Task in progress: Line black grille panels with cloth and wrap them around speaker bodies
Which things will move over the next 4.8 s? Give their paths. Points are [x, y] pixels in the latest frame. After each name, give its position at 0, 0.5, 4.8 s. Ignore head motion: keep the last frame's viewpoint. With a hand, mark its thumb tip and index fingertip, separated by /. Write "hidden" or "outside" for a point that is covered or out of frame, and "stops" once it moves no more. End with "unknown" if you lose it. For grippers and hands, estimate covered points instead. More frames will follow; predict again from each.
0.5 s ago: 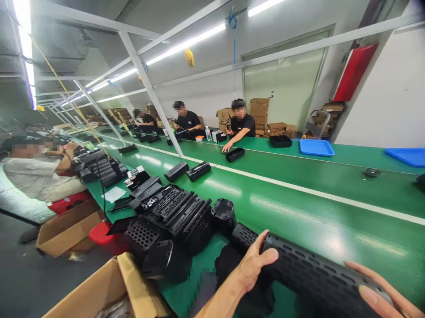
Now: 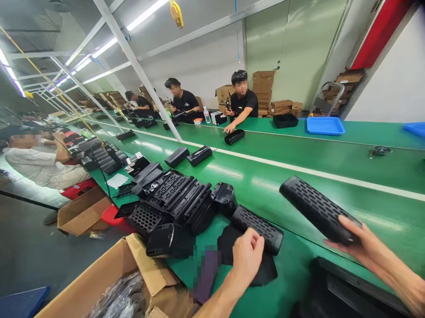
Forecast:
black speaker body: [319, 210] outside outside
black grille panel: [320, 208] outside outside
stack of black grille panels: [349, 293] [349, 293] outside
left hand: [261, 238]/[261, 244] [266, 279]/[266, 281] outside
right hand: [337, 216]/[334, 214] [359, 228]/[358, 226] outside

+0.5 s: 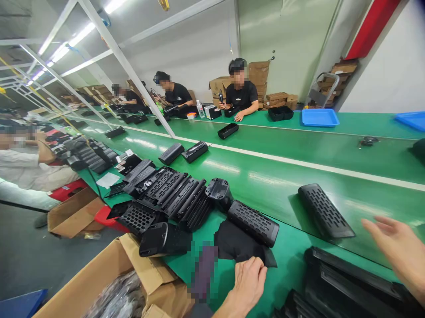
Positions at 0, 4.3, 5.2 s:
stack of black grille panels: [345, 290] outside outside
left hand: [262, 271]/[263, 272] outside outside/[302, 294]
right hand: [353, 220]/[353, 218] outside outside

